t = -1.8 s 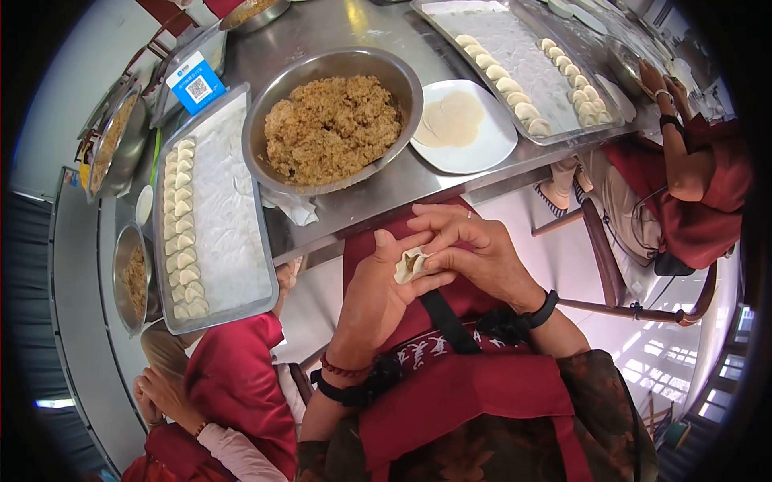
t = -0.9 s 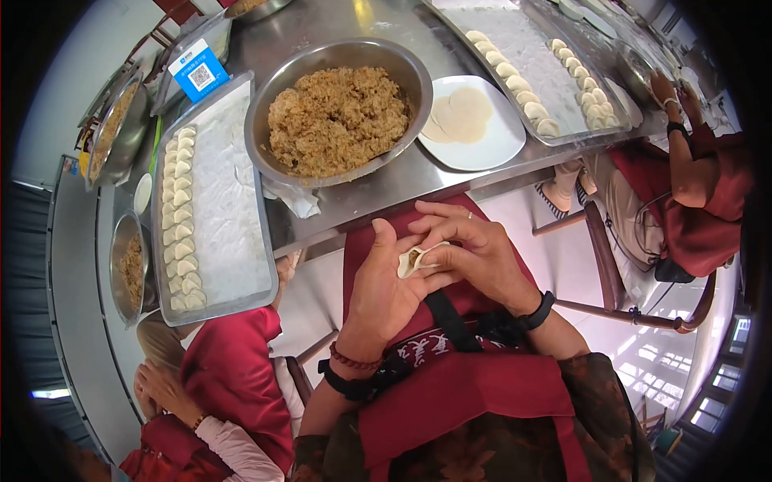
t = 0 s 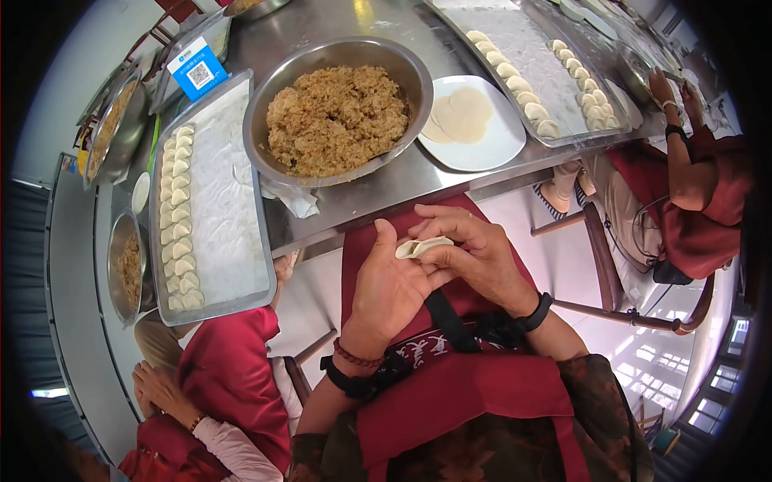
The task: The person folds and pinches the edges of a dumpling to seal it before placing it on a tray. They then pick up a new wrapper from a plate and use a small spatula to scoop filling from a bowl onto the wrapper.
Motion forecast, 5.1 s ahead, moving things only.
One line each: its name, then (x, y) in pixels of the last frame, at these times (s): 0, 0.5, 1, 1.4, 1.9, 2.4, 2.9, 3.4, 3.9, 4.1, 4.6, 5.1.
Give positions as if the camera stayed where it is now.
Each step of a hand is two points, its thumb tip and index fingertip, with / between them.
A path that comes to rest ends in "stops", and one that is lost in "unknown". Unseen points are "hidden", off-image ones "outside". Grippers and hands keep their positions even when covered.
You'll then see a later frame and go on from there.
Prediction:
pale folded dumpling: (421, 249) (424, 260) (426, 248) (432, 250) (435, 245) (435, 255) (436, 259) (432, 258) (427, 251) (427, 255) (412, 249) (422, 243)
left hand: (375, 218)/(440, 223) (383, 218)/(444, 227) (390, 222)/(436, 222) (409, 229)/(435, 226) (401, 223)/(435, 221) (399, 221)/(436, 219) (379, 213)/(438, 214) (380, 217)/(438, 219) (375, 216)/(437, 217) (371, 218)/(437, 220) (367, 221)/(425, 213) (402, 231)/(430, 221)
right hand: (430, 249)/(427, 241) (426, 261)/(417, 246) (428, 248)/(426, 238) (427, 248)/(424, 239) (430, 241)/(425, 231) (429, 244)/(421, 234) (425, 248)/(412, 235) (422, 257)/(411, 244) (425, 255)/(415, 244) (428, 251)/(418, 239) (423, 247)/(414, 235) (426, 245)/(415, 229)

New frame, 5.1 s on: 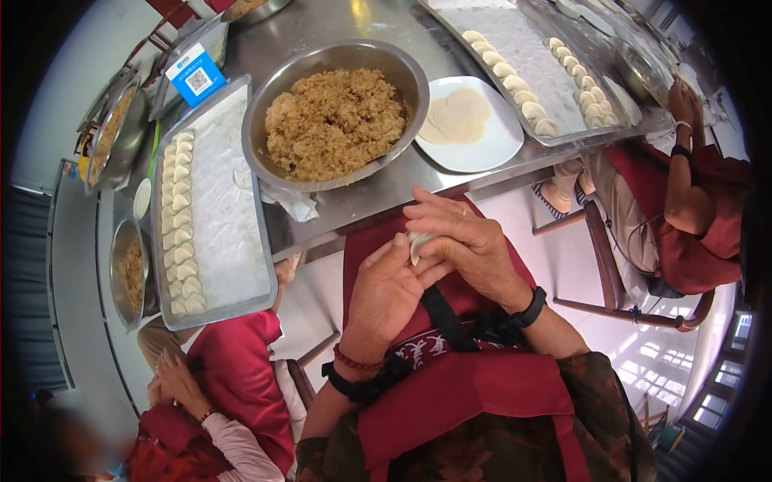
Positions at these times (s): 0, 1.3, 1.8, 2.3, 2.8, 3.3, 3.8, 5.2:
pale folded dumpling: (420, 246) (419, 253) (419, 266) (421, 267) (421, 255) (417, 247) (415, 251) (485, 22)
left hand: (399, 234)/(428, 223) (392, 236)/(420, 220) (381, 228)/(426, 222) (380, 228)/(431, 230) (374, 224)/(430, 224) (371, 226)/(423, 216) (372, 225)/(421, 218) (433, 209)/(455, 225)
right hand: (424, 247)/(412, 232) (427, 255)/(416, 237) (430, 265)/(418, 255) (426, 276)/(420, 264) (428, 255)/(417, 245) (425, 260)/(412, 219) (427, 252)/(416, 234) (482, 14)/(477, 16)

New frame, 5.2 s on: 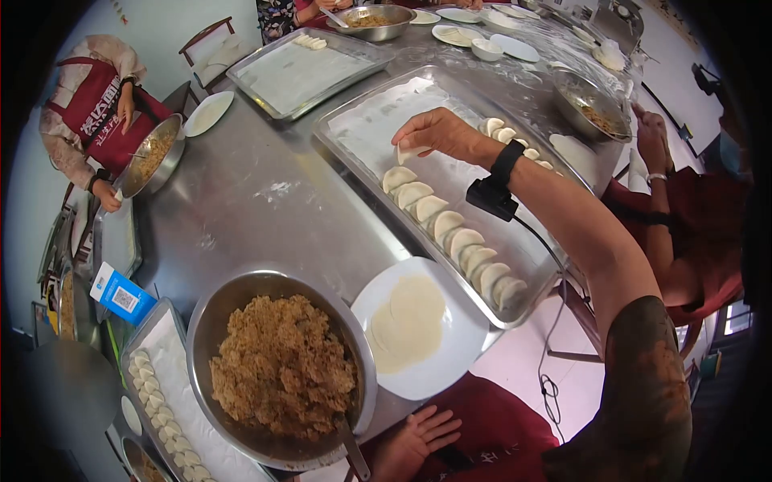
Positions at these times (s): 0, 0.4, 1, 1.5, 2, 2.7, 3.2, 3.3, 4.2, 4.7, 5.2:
pale folded dumpling: (408, 152) (380, 169) stops
round dumpling wrapper: (411, 317) (411, 317) (411, 317) (411, 317) (411, 317) (403, 337) (403, 429) (403, 437) (350, 462) (344, 462) (344, 460)
small metal spatula: (352, 448) (352, 448) (352, 448) (352, 448) (352, 448) (352, 448) (352, 448) (352, 448) (341, 448) (322, 418) (343, 426)
left hand: (410, 417)/(435, 411) (414, 421)/(439, 411) (413, 428)/(437, 416) (410, 454)/(432, 436) (403, 461)/(427, 447) (385, 458)/(410, 445) (372, 433)/(408, 420) (369, 437)/(400, 422) (322, 477)/(338, 456) (314, 475)/(327, 456) (310, 471)/(324, 451)
right hand: (401, 142)/(395, 143) (374, 164)/(369, 164) (403, 158)/(391, 152) (436, 312)/(428, 298) (433, 276)/(432, 268) (419, 329)/(418, 325) (428, 450)/(417, 452) (423, 463)/(413, 466) (347, 458)/(344, 450) (336, 426)/(329, 418) (353, 434)/(348, 426)

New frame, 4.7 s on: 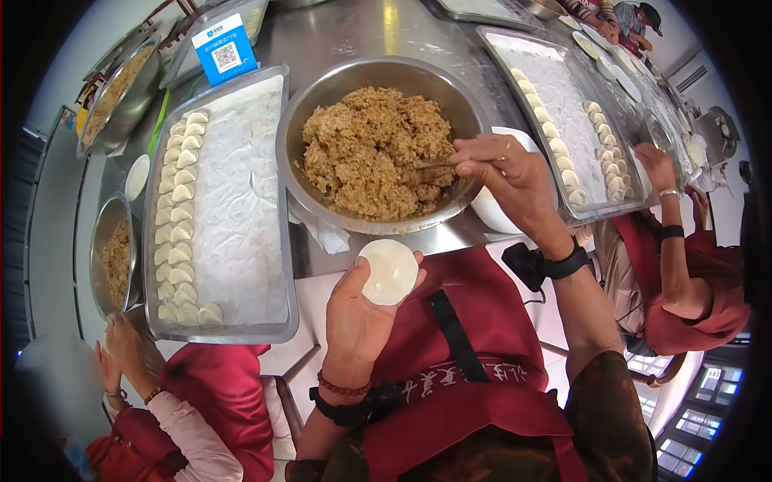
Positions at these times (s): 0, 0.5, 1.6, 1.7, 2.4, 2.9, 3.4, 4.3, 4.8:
round dumpling wrapper: (387, 271) (390, 269) (382, 262) (380, 260) (371, 259) (361, 264) (359, 259) (355, 274) (362, 280)
small metal spatula: (449, 163) (459, 182) (451, 178) (451, 177) (420, 180) (427, 174) (406, 235) (410, 285) (396, 296)
left hand: (361, 259)/(386, 246) (361, 252)/(387, 237) (339, 240)/(373, 217) (335, 239)/(369, 215) (327, 240)/(361, 216) (313, 250)/(355, 230) (300, 249)/(350, 220) (291, 273)/(349, 246) (299, 275)/(358, 254)
right hand: (466, 168)/(464, 158) (475, 185)/(468, 180) (470, 167)/(460, 167) (469, 165)/(459, 165) (421, 176)/(416, 179) (436, 161)/(425, 166) (450, 252)/(441, 234) (443, 331)/(439, 314) (431, 334)/(419, 331)

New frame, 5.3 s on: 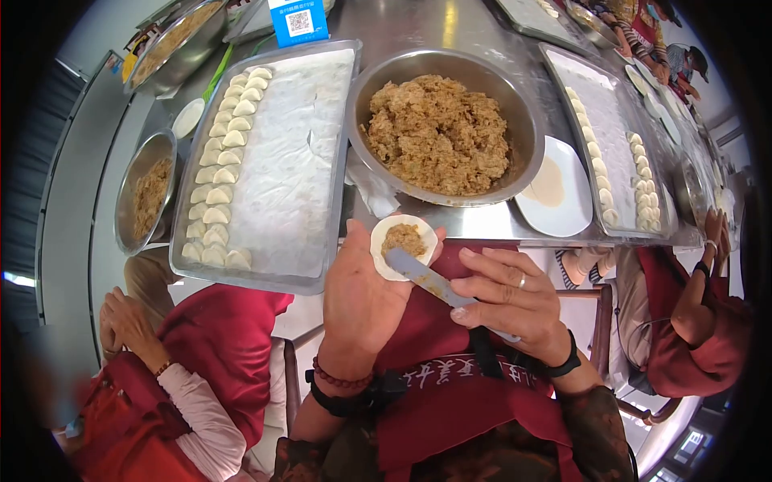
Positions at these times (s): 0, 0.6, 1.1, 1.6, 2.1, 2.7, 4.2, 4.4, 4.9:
round dumpling wrapper: (403, 247) (421, 248) (446, 260) (458, 268) (462, 268) (468, 266) (470, 278) stops
small metal spatula: (442, 289) (479, 190) (491, 197) stops
left hand: (348, 223)/(407, 217) (371, 222)/(426, 222) (399, 226)/(461, 233) (415, 236)/(466, 233) (478, 284)/(475, 245) (471, 281)/(461, 235) (478, 285)/(469, 242) (479, 287)/(467, 239) (475, 285)/(479, 253)
right hand: (470, 318)/(464, 311) (489, 199)/(489, 182) (500, 261)/(515, 233) (473, 292)/(476, 282) (477, 278)/(480, 260) (484, 281)/(471, 246) (491, 271)/(487, 254) (492, 278)/(483, 266) (487, 283)/(483, 268)

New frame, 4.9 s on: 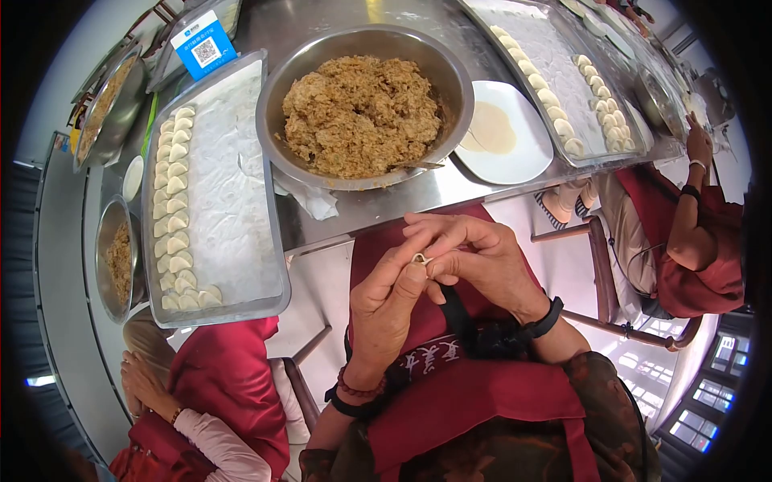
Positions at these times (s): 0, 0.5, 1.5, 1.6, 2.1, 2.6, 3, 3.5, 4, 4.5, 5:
round dumpling wrapper: (417, 264) (415, 284) (399, 272) (400, 269) (407, 276) (409, 265) (418, 267) (415, 266) (424, 263) (420, 265) (427, 282)
left hand: (421, 267)/(422, 229) (385, 260)/(419, 230) (353, 244)/(422, 239) (350, 244)/(422, 236) (364, 245)/(432, 244) (375, 244)/(428, 238) (396, 251)/(429, 240) (385, 247)/(432, 241) (397, 252)/(432, 247) (368, 242)/(430, 236) (369, 245)/(427, 237)
right hand: (436, 260)/(426, 246) (436, 269)/(428, 262) (420, 271)/(413, 261) (416, 270)/(410, 261) (413, 283)/(401, 266) (420, 266)/(412, 260) (419, 274)/(410, 254) (424, 266)/(415, 260) (417, 266)/(414, 250) (422, 270)/(411, 262) (417, 278)/(404, 268)

